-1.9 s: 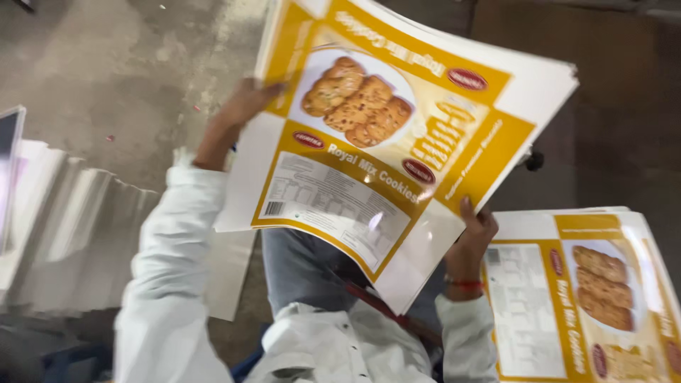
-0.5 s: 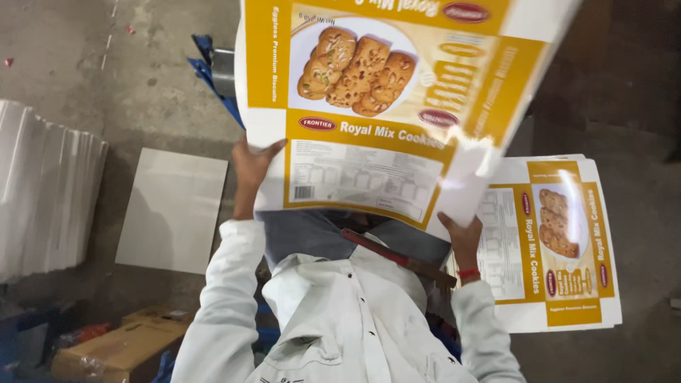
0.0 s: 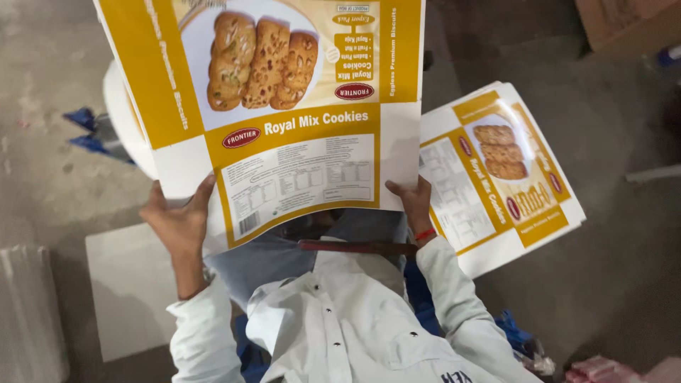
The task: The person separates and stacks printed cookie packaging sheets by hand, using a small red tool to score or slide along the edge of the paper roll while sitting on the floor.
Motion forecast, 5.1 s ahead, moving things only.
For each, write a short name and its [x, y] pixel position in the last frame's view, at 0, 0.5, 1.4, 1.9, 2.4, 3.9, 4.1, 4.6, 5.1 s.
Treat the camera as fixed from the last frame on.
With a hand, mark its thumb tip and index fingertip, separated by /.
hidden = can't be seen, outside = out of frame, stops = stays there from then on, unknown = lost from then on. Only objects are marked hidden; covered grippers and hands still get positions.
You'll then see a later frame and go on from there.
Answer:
bundle of printed cookie box sheets: [282, 90] [636, 118] [542, 146] [540, 146] [504, 146] stops
left hand: [211, 175]/[186, 172] [457, 139]/[438, 128] [411, 157]/[399, 127] [417, 158]/[408, 129] [436, 159]/[438, 159] [368, 128]/[364, 111] [376, 126]/[380, 113] [375, 109]/[361, 105] [384, 122]/[381, 119]
right hand: [390, 183]/[395, 174] [477, 226]/[491, 226] [490, 258]/[499, 260] [491, 255]/[496, 259] [501, 226]/[512, 233] [302, 48]/[305, 43] [297, 49]/[301, 42] [293, 43]/[297, 35] [299, 41]/[303, 33]

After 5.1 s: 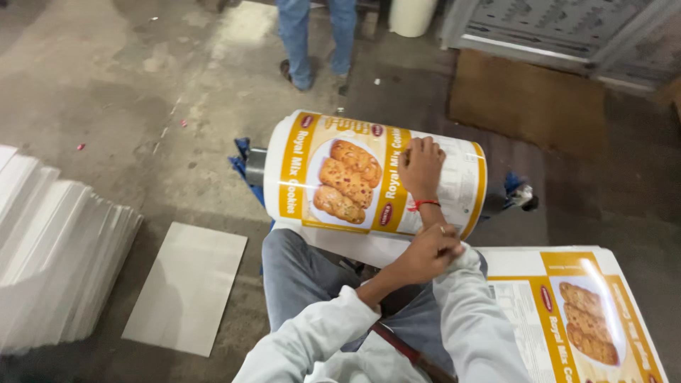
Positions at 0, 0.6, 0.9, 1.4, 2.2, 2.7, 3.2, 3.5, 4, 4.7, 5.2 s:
bundle of printed cookie box sheets: hidden hidden hidden hidden hidden hidden hidden [382, 163] [328, 122] [355, 148] [377, 128]
roll of printed cookie packaging: [375, 179] [375, 179] [375, 179] [378, 175] [373, 174] [378, 173] [377, 173] [383, 184] [364, 176] [361, 182] [368, 173]
red knife with wooden handle: [413, 353] [413, 353] [413, 353] [413, 353] [427, 313] [467, 222] [410, 221] [295, 253] [429, 232] [453, 221] [407, 216]
left hand: [455, 245]/[453, 242] [417, 249]/[424, 249] [421, 243]/[418, 236] [358, 127]/[354, 119] [349, 150]/[342, 130] [355, 162]/[348, 152] [380, 177]/[363, 145] [371, 188]/[381, 153] [341, 129]/[344, 119] [336, 182]/[342, 149] [352, 142]/[364, 122]
right hand: [405, 151]/[412, 147] [406, 147]/[412, 144] [406, 147]/[413, 145] [424, 222]/[428, 222] [431, 331]/[423, 325] [465, 224]/[455, 229] [406, 211]/[406, 202] [303, 264]/[305, 268] [423, 243]/[415, 245] [448, 226]/[441, 229] [402, 225]/[396, 232]

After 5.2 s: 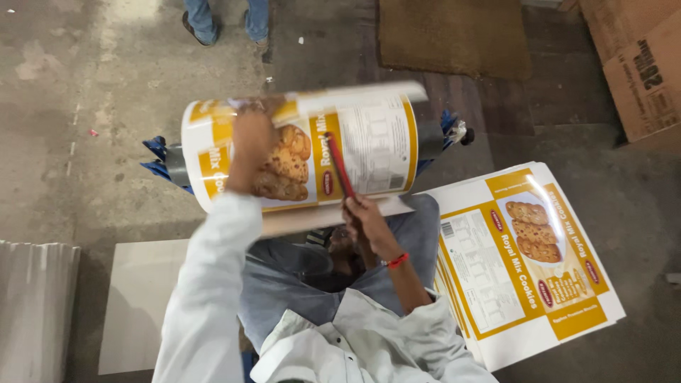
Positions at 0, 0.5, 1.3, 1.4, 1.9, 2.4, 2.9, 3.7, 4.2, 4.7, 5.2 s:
bundle of printed cookie box sheets: [298, 104] [281, 111] [295, 110] [281, 88] [270, 109] [289, 143] [272, 90] [269, 140] [281, 103] [264, 111] [280, 144]
roll of printed cookie packaging: [303, 154] [300, 160] [302, 152] [299, 149] [298, 158] [300, 172] [299, 152] [302, 183] [297, 157] [299, 161] [312, 198]
red knife with wooden handle: [349, 197] [395, 185] [334, 195] [354, 183] [410, 162] [403, 183] [355, 193] [408, 171] [355, 198] [411, 168] [328, 219]
left hand: [275, 127]/[281, 101] [267, 142]/[263, 110] [269, 143]/[273, 108] [260, 109]/[261, 86] [261, 138]/[255, 106] [276, 175]/[272, 139] [255, 110]/[253, 93] [264, 186]/[258, 149] [252, 126]/[255, 101] [255, 148]/[247, 116] [259, 186]/[262, 160]
right hand: [350, 201]/[345, 209] [394, 183]/[388, 189] [335, 197]/[333, 207] [354, 185]/[351, 194] [409, 161]/[400, 167] [396, 174]/[387, 179] [351, 191]/[350, 201] [405, 166]/[397, 173] [354, 196]/[353, 207] [410, 166]/[403, 174] [327, 214]/[326, 224]

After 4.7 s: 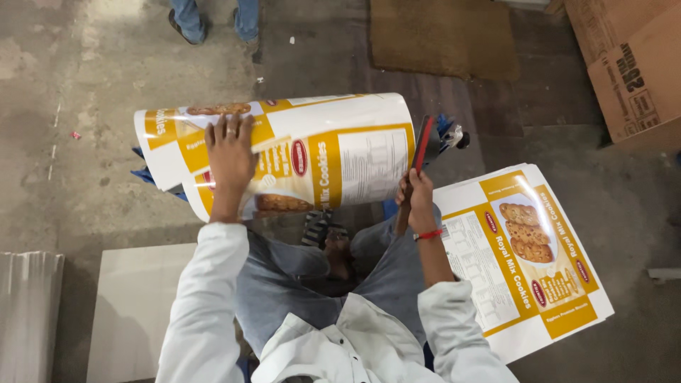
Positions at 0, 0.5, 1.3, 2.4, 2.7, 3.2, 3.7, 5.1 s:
bundle of printed cookie box sheets: [266, 114] [282, 148] [272, 123] [265, 124] [268, 151] [265, 92] [262, 143] [255, 152]
roll of printed cookie packaging: [301, 165] [315, 203] [307, 171] [303, 174] [330, 196] [295, 162] [319, 195] [336, 200]
red knife with wooden handle: [415, 172] [332, 225] [416, 167] [415, 174] [314, 223] [383, 185] [365, 205] [328, 215]
left hand: [256, 152]/[248, 119] [261, 191]/[264, 164] [256, 161]/[250, 130] [245, 147]/[239, 119] [246, 188]/[246, 168] [222, 116]/[223, 100] [244, 180]/[242, 161] [229, 196]/[232, 171]
right hand: [413, 170]/[406, 178] [329, 219]/[329, 229] [412, 162]/[405, 171] [410, 168]/[403, 175] [312, 216]/[312, 221] [378, 179]/[374, 189] [372, 179]/[367, 186] [321, 209]/[326, 221]

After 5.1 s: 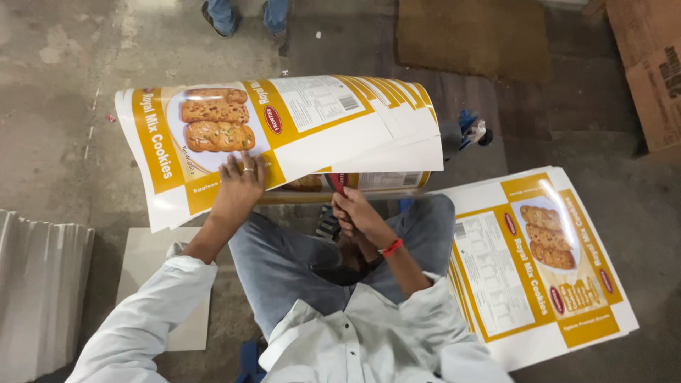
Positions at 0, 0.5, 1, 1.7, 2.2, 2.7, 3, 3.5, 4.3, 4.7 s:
bundle of printed cookie box sheets: [277, 136] [281, 163] [288, 195] [324, 192] [345, 188] [273, 217] [259, 230] [264, 234] [327, 196] [346, 178]
red knife with wooden handle: [343, 200] [384, 333] stops
left hand: [249, 176]/[254, 153] [262, 223]/[269, 199] [293, 306]/[296, 282] [215, 200]/[210, 202] [212, 278]/[246, 243] [183, 276]/[186, 268] [161, 265]/[182, 272] [162, 265]/[176, 258] [347, 230]/[348, 215] [361, 259]/[357, 251]
right hand: [336, 195]/[340, 208] [428, 282]/[422, 280] [422, 210]/[433, 200] [416, 198]/[417, 192] [426, 202]/[420, 196] [338, 318]/[337, 326] [371, 206]/[372, 204] [348, 207]/[348, 193] [344, 252]/[321, 227] [335, 144]/[326, 106]

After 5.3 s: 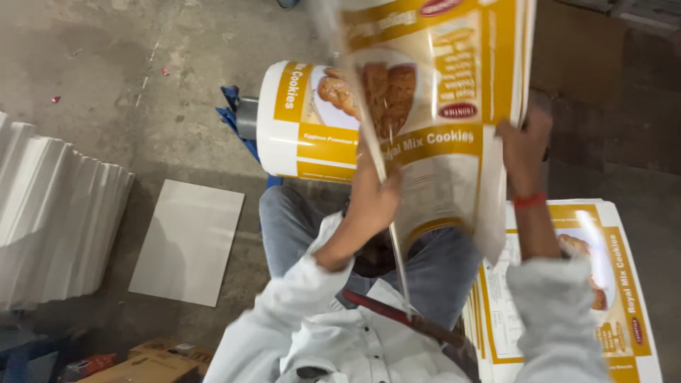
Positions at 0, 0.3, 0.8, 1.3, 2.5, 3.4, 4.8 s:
bundle of printed cookie box sheets: [431, 122] [459, 145] [396, 178] [399, 205] [491, 181] [587, 307] [589, 286]
roll of printed cookie packaging: [309, 119] [309, 119] [309, 119] [309, 119] [309, 119] [309, 119] [418, 129]
red knife with wooden handle: [404, 317] [404, 317] [404, 317] [404, 317] [404, 317] [404, 317] [420, 309]
left hand: [392, 168]/[374, 136] [369, 104]/[329, 71] [240, 141]/[241, 120] [217, 144]/[222, 118] [362, 224]/[349, 203] [476, 242]/[483, 209] [380, 112]/[378, 99]
right hand: [502, 127]/[505, 120] [500, 230]/[505, 222] [529, 228]/[541, 211] [571, 240]/[611, 212] [489, 292]/[508, 290] [531, 382]/outside [420, 323]/[421, 303]

